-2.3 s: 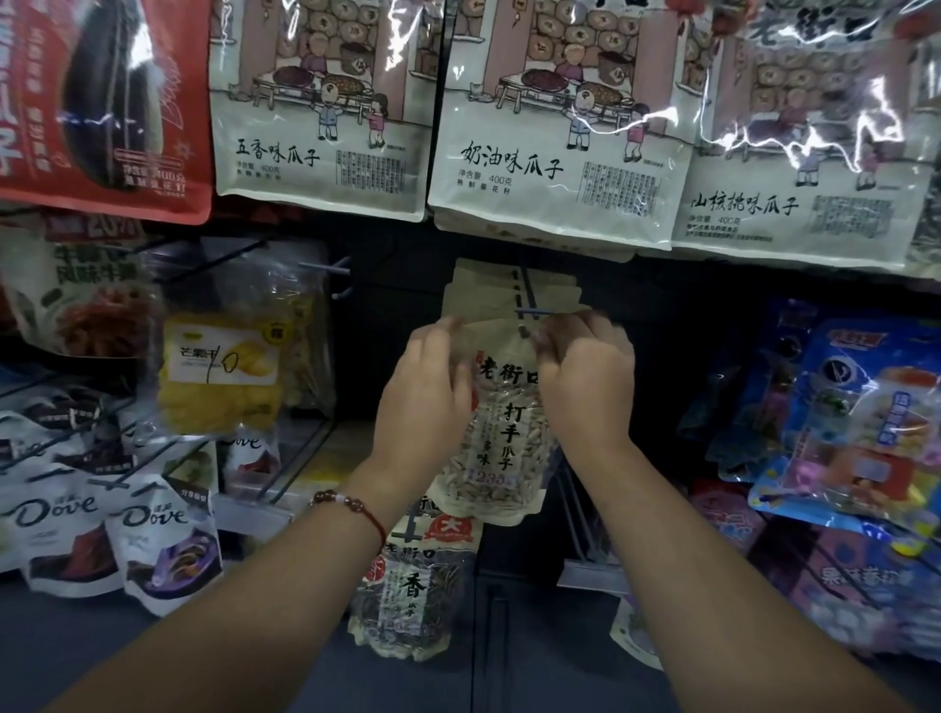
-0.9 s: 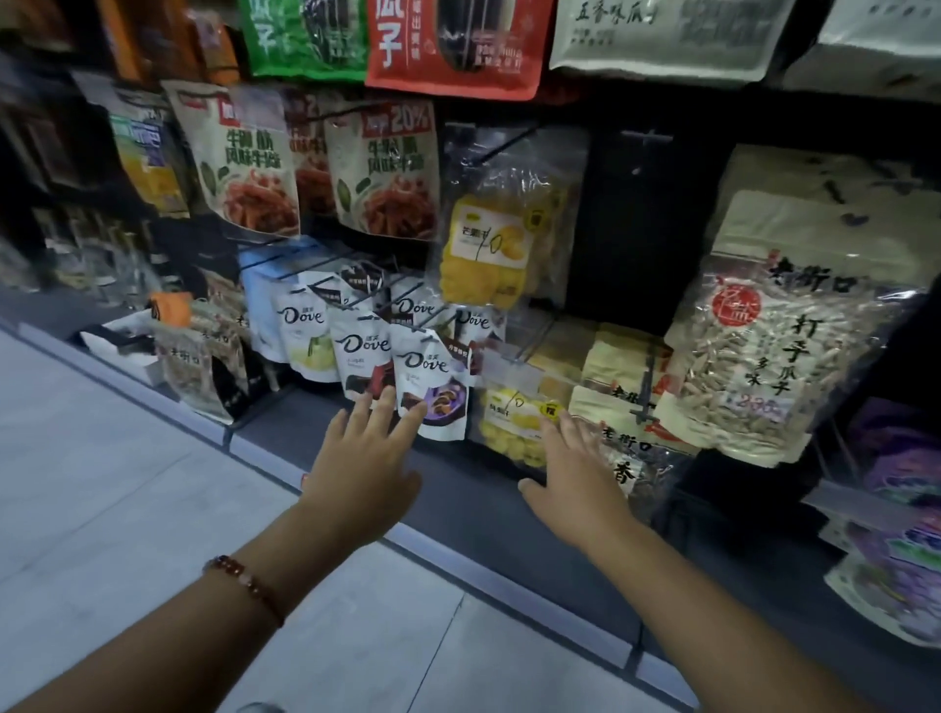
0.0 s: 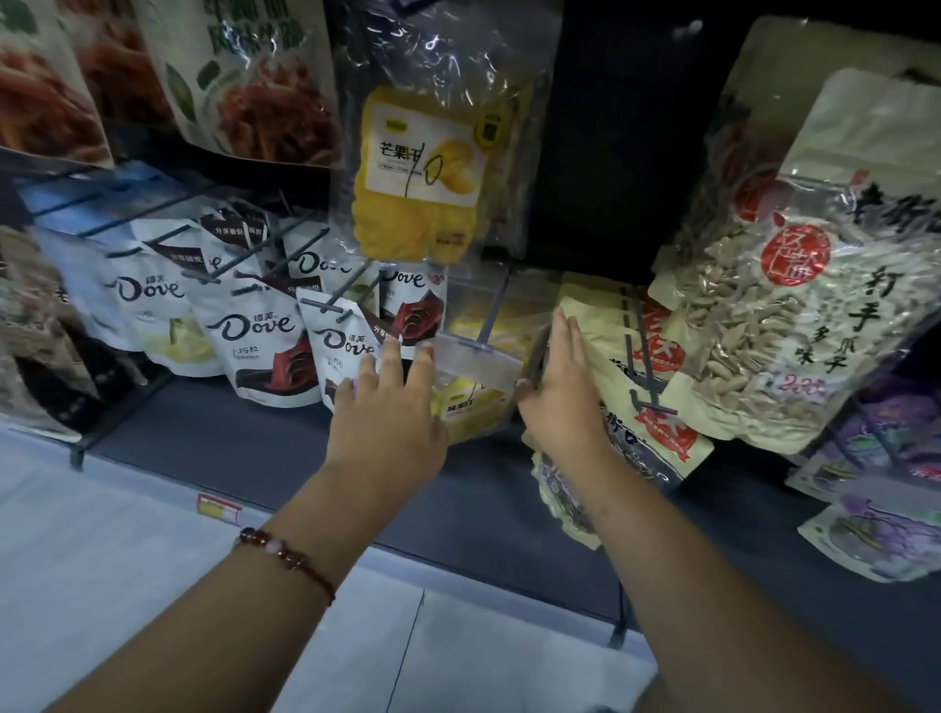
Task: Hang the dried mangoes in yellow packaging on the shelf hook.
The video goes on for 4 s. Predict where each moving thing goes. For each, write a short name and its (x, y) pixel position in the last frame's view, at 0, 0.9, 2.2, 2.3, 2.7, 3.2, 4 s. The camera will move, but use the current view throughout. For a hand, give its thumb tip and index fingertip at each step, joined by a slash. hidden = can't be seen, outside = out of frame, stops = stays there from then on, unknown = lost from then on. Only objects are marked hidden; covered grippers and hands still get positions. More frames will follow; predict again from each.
dried pineapple bag: (470, 385) (477, 422) (332, 407) (327, 384) (334, 368) (328, 346) (269, 345)
dried mango bag: (422, 154) (422, 154) (422, 154) (422, 154) (420, 149) (416, 159) (610, 235)
left hand: (440, 409)/(421, 337) (412, 435)/(389, 352) (220, 287)/(245, 298) (206, 271)/(231, 283) (212, 266)/(238, 274) (211, 241)/(231, 260) (145, 87)/(182, 120)
right hand: (525, 383)/(560, 303) (510, 376)/(509, 392) (424, 229)/(456, 170) (420, 222)/(458, 193) (427, 179)/(477, 214) (424, 194)/(439, 181) (671, 313)/(697, 245)

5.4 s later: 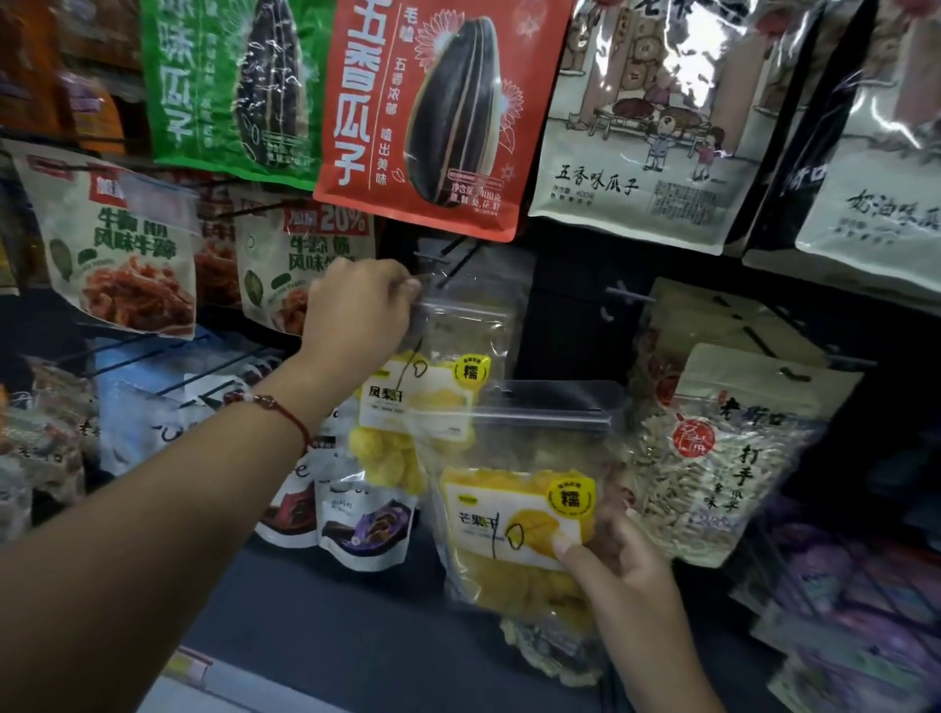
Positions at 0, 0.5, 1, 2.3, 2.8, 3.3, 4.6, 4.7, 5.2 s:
dried pineapple bag: (422, 394) (421, 384) (446, 382) (428, 375) stops
dried mango bag: (522, 507) (505, 501) (527, 501) (481, 649) (441, 654) (450, 627) (458, 564) (459, 563) (469, 544)
left hand: (411, 272)/(408, 285) (406, 280)/(405, 292) (411, 287)/(407, 297) (425, 541)/(421, 532) (436, 564)/(432, 569) (446, 544)/(441, 552) (431, 484)/(445, 491) (431, 484)/(443, 493) (422, 494)/(420, 465)
right hand: (549, 541)/(547, 520) (536, 541)/(540, 506) (558, 539)/(559, 507) (522, 656)/(513, 633) (504, 592)/(499, 574) (505, 562)/(503, 571) (503, 493)/(499, 501) (504, 494)/(498, 505) (524, 492)/(513, 493)

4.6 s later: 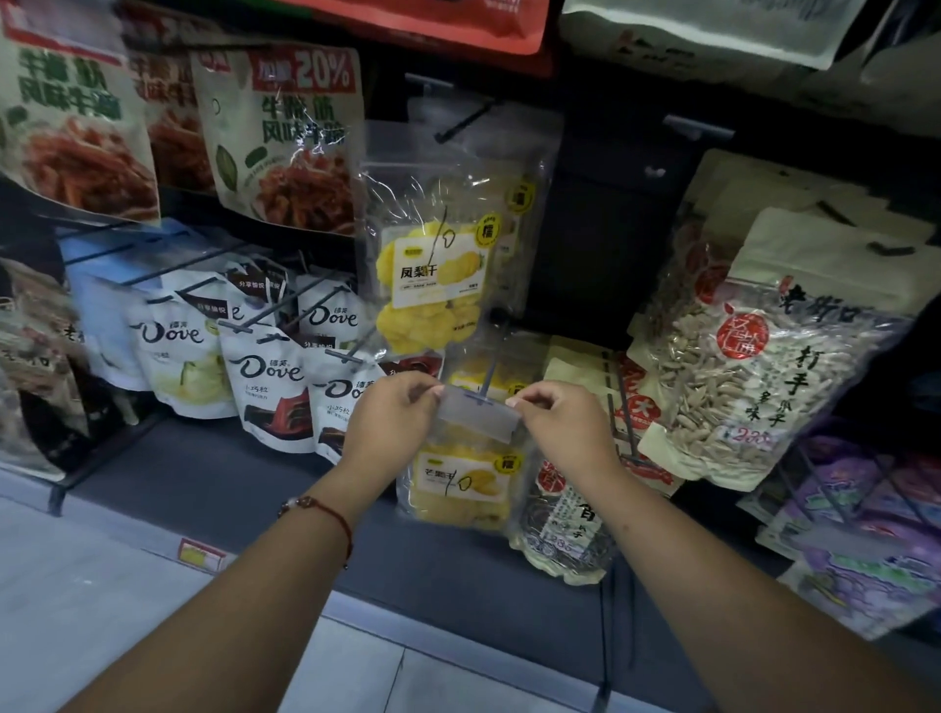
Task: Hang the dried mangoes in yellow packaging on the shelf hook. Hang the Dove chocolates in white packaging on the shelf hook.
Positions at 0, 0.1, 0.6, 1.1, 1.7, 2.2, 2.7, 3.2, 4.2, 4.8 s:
dried mango bag: (463, 468) (464, 468) (474, 449) (453, 451) stops
beef tendon snack bag: (71, 125) (71, 125) (71, 125) (71, 125) (71, 125) (71, 125) (71, 125) (71, 125) (71, 125) (56, 110)
left hand: (434, 385)/(449, 393) (434, 387)/(447, 395) (425, 397)/(422, 368) (332, 515)/(301, 436) (237, 495)/(213, 425) (86, 265)/(58, 207) unknown
right hand: (513, 396)/(508, 404) (514, 398)/(507, 409) (536, 396)/(523, 398) (488, 491)/(478, 412) (308, 505)/(334, 427) (180, 276)/(235, 227) unknown

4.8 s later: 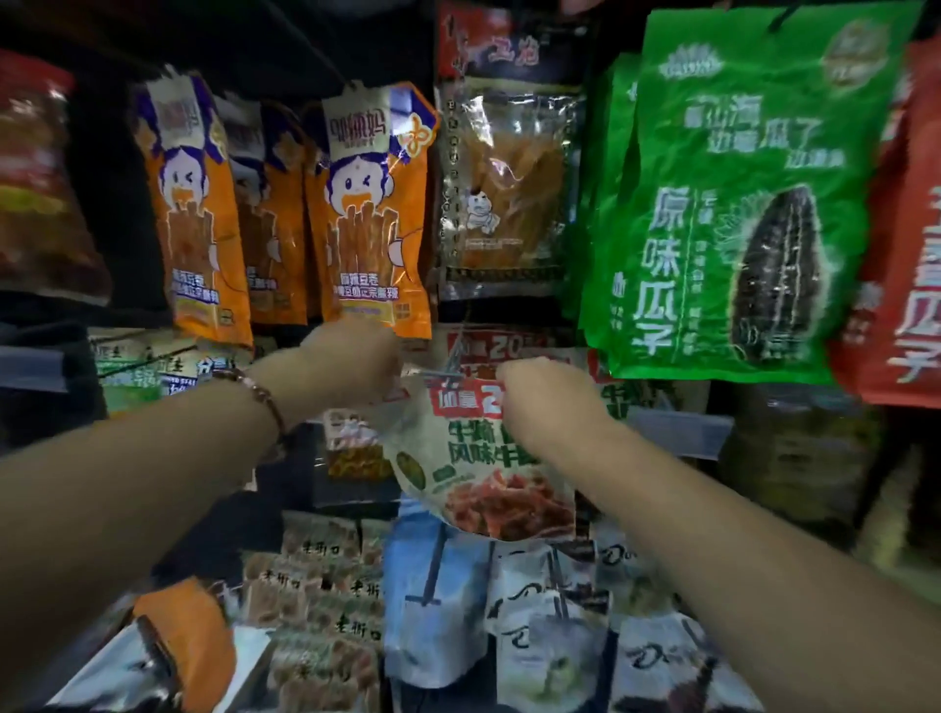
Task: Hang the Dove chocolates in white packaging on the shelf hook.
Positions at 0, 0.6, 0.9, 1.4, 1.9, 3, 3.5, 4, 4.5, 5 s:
beef tendon snack bag: (478, 453) (544, 581) (614, 599) (641, 502) (651, 512) (621, 483) stops
white and green Dove pouch: (547, 654) (547, 654) (547, 654) (547, 654) (547, 654) (547, 654) (547, 654) (555, 662) outside outside
left hand: (390, 373)/(384, 378) (467, 496)/(455, 499) (548, 475)/(543, 491) (589, 406)/(579, 426) (602, 406)/(595, 435) (547, 667)/(528, 573) (528, 682)/(504, 598) (532, 664)/(518, 589) outside/(530, 651) outside
right hand: (515, 393)/(507, 396) (597, 466)/(623, 508) (675, 499)/(694, 537) (708, 431)/(714, 451) (721, 424)/(723, 446) (654, 657)/(650, 559) (601, 667)/(600, 587) (599, 645)/(583, 626) outside outside/(705, 679)

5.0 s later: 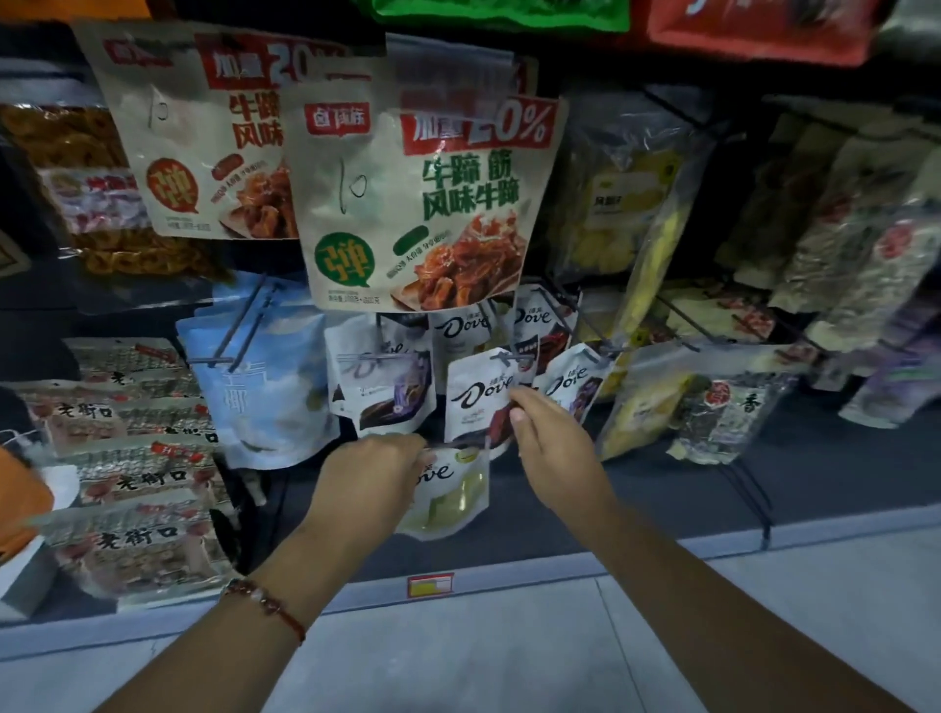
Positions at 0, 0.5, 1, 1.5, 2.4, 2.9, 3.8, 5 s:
white and green Dove pouch: (441, 488) (453, 498) (437, 500) (445, 510) (515, 409) (520, 400) (495, 383) (495, 383)
white and red Dove pouch: (479, 401) (479, 401) (483, 397) (554, 450) (633, 488) (601, 500) (576, 483) (551, 469)
left hand: (420, 469)/(402, 486) (448, 443)/(425, 467) (443, 455)/(421, 468) (432, 445)/(438, 457) (505, 353)/(499, 373) (494, 364)/(505, 376) (498, 406)/(491, 361) (497, 454)/(507, 451)
right hand: (518, 406)/(508, 387) (525, 374)/(533, 323) (506, 366)/(512, 363) (547, 400)/(551, 404) (624, 458)/(623, 471) (585, 460)/(591, 472) (559, 451)/(562, 459) (601, 359)/(610, 353)

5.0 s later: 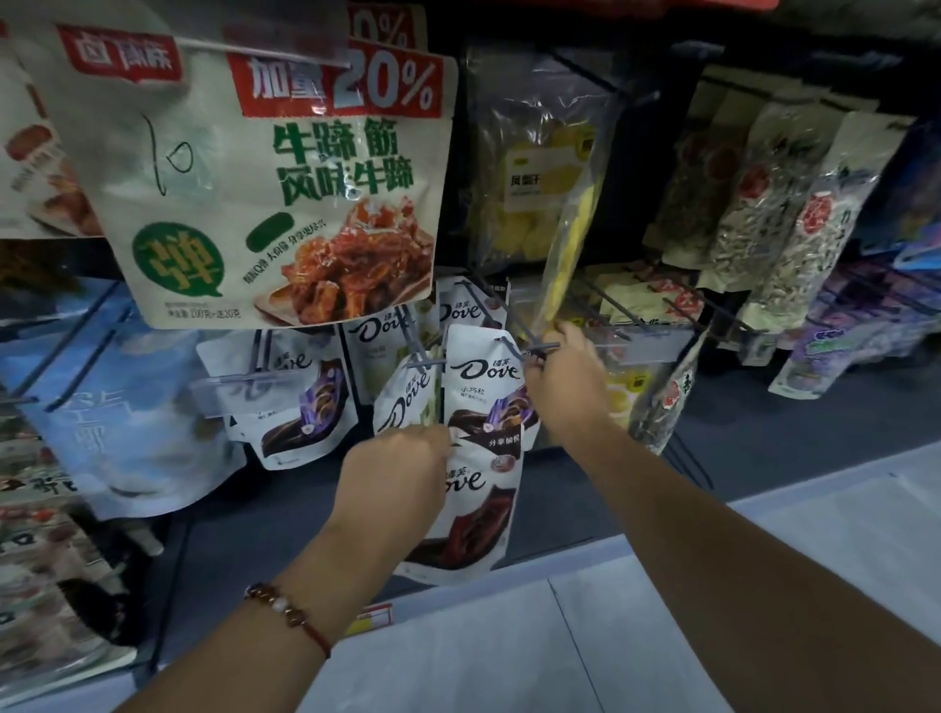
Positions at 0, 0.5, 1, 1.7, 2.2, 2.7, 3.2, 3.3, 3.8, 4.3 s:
white and red Dove pouch: (463, 503) (443, 487) (441, 516) (291, 587) (284, 553) (299, 544) (291, 536) (288, 538) (345, 519) (499, 488)
white and purple Dove pouch: (488, 385) (501, 412) (509, 491) (244, 467) (284, 435) (250, 440) (272, 425) (267, 424) (287, 426) (287, 426)
left hand: (417, 476)/(425, 474) (396, 475)/(401, 477) (421, 455)/(418, 468) (280, 502)/(262, 520) (265, 488)/(253, 510) (280, 474)/(258, 500) (269, 466)/(260, 488) (266, 464)/(258, 489) (331, 453)/(318, 479) (492, 421)/(485, 439)
right hand: (530, 356)/(541, 348) (545, 375)/(541, 374) (528, 413)/(526, 416) (291, 411)/(296, 419) (312, 392)/(309, 392) (279, 381)/(281, 388) (304, 358)/(314, 361) (309, 367)/(316, 366) (374, 468)/(366, 449) (535, 421)/(524, 424)

